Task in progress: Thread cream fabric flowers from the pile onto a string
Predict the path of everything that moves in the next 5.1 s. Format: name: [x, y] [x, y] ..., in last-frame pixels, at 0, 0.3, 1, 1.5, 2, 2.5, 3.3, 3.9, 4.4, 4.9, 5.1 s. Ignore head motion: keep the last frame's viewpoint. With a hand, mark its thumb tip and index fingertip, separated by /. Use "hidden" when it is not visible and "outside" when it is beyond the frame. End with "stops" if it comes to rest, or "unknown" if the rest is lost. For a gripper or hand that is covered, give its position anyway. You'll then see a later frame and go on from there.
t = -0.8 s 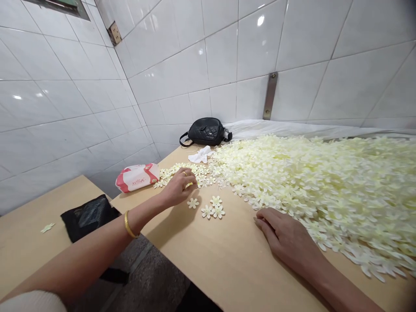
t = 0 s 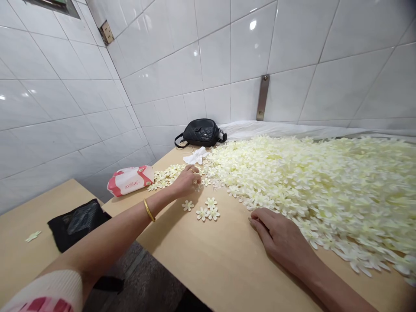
cream fabric flower: [198, 179] [193, 172] [254, 150] hidden hidden hidden hidden hidden hidden hidden hidden
cream fabric flower: hidden hidden hidden hidden hidden hidden [206, 175] [197, 203] stops
left hand: [197, 183]/[200, 184] [199, 171]/[201, 174] [256, 148]/[255, 152] [261, 146]/[263, 147] [208, 180]/[207, 181] [206, 180]/[207, 184] [205, 180]/[207, 175] [198, 197]/[195, 195] [200, 186]/[202, 180] [201, 189]/[201, 188] [211, 193]/[208, 193]

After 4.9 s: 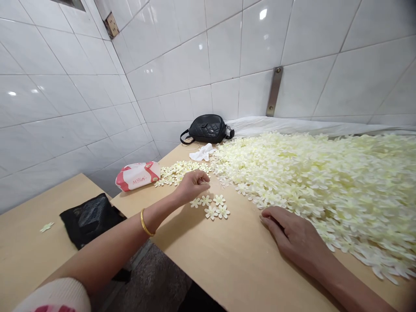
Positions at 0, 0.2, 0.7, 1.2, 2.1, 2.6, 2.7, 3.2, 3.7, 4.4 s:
cream fabric flower: hidden hidden hidden [245, 212] [250, 219] [250, 219] [250, 219] [250, 219] [254, 221] [264, 211]
cream fabric flower: hidden hidden hidden hidden hidden [192, 173] [192, 172] [193, 190] [195, 213] [195, 213]
left hand: [209, 186]/[210, 185] [219, 191]/[217, 190] [210, 177]/[207, 181] [243, 209]/[240, 215] [201, 181]/[199, 174] [191, 177]/[194, 179] [190, 177]/[193, 180] [213, 200]/[215, 204] [249, 224]/[251, 224] [255, 226]/[260, 231]
right hand: [267, 218]/[263, 222] [267, 218]/[263, 222] [268, 217]/[263, 223] [269, 218]/[266, 223] [267, 219]/[265, 223] [267, 219]/[264, 223] [268, 219]/[265, 223] [269, 219]/[265, 223] [278, 212]/[273, 217] [283, 208]/[279, 215]

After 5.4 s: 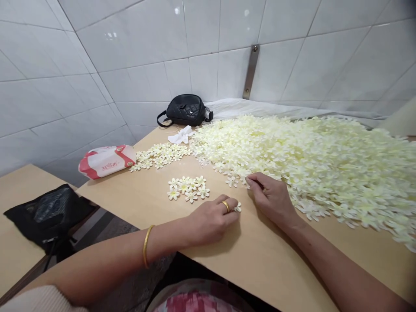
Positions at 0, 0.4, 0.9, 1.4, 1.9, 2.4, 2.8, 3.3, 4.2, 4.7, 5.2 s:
cream fabric flower: [238, 207] [233, 208] [233, 208] [235, 207] [238, 217] [237, 214] [241, 220] [237, 215] [243, 217] [242, 214] [245, 209]
left hand: [230, 217]/[235, 220] [191, 182]/[192, 182] [190, 188]/[190, 190] [231, 233]/[242, 223] [235, 253]/[253, 243] [240, 251]/[249, 248] [240, 252]/[252, 246] [244, 242]/[241, 251] [236, 240]/[238, 241] [233, 242]/[243, 237] [251, 231]/[258, 217]
right hand: [252, 181]/[248, 186] [248, 183]/[246, 187] [247, 185]/[245, 188] [254, 185]/[249, 189] [270, 230]/[257, 228] [258, 237]/[240, 220] [265, 243]/[243, 220] [269, 258]/[237, 224] [273, 249]/[251, 215] [277, 264]/[240, 222] [268, 229]/[244, 199]

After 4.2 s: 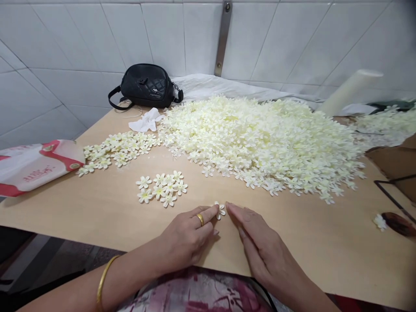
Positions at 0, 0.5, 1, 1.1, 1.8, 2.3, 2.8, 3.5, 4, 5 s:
cream fabric flower: [220, 210] [218, 207] [221, 202] [222, 201] [226, 194] [222, 198] [225, 201] [200, 212] [229, 159] [227, 157]
left hand: [215, 236]/[217, 235] [213, 237]/[221, 228] [229, 224]/[234, 208] [230, 221]/[234, 208] [234, 228]/[233, 212] [216, 202]/[225, 201] [215, 201]/[218, 200] [220, 157]/[221, 160] [221, 152]/[222, 165] [225, 154]/[226, 161]
right hand: [247, 234]/[227, 208] [251, 247]/[218, 217] [242, 216]/[220, 191] [239, 213]/[219, 189] [243, 199]/[227, 187] [228, 197]/[226, 196] [235, 193]/[227, 197] [221, 196]/[213, 191] [230, 164]/[225, 158] [233, 149]/[236, 169]

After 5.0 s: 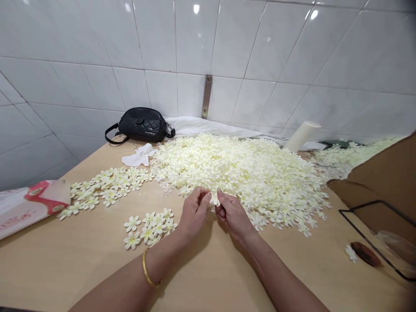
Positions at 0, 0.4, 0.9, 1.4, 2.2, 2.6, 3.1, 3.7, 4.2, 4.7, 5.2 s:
cream fabric flower: [214, 198] [218, 203] [214, 196] [216, 200] [212, 197] [216, 226] [219, 236] [223, 238] [225, 240] [229, 235] [228, 233]
left hand: [213, 195]/[214, 200] [213, 206]/[220, 191] [217, 198]/[219, 210] [220, 203]/[219, 213] [215, 204]/[211, 215] [208, 197]/[204, 208] [221, 210]/[220, 222] [264, 249]/[269, 259] [224, 241]/[219, 243] unknown
right hand: [220, 190]/[223, 208] [220, 191]/[225, 213] [223, 194]/[216, 203] [221, 202]/[218, 206] [217, 198]/[213, 197] [218, 219]/[219, 224] [241, 260]/[220, 237] [221, 256]/[218, 244] [242, 248]/[226, 233] [236, 238]/[232, 240] [232, 237]/[227, 238]

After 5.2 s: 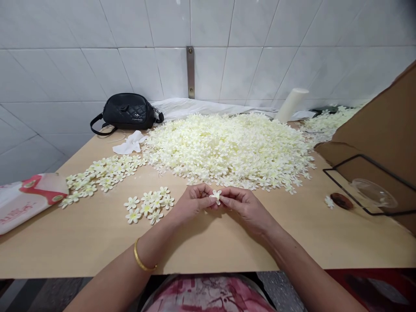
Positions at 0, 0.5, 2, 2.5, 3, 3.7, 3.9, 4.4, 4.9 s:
cream fabric flower: [216, 196] [217, 199] [200, 160] [204, 164] [208, 167] [204, 167] [205, 170] [208, 167] [214, 168]
left hand: [219, 200]/[215, 200] [217, 203]/[213, 203] [202, 164]/[198, 159] [202, 165]/[199, 160] [206, 160]/[209, 173] [201, 161]/[204, 173] [202, 161]/[202, 174] [204, 161]/[208, 175] [208, 162]/[212, 177]
right hand: [220, 199]/[216, 201] [221, 203]/[220, 204] [207, 167]/[202, 155] [206, 167]/[198, 159] [212, 164]/[213, 175] [207, 171]/[206, 171] [204, 174]/[210, 176] [209, 172]/[205, 165] [211, 171]/[220, 180]

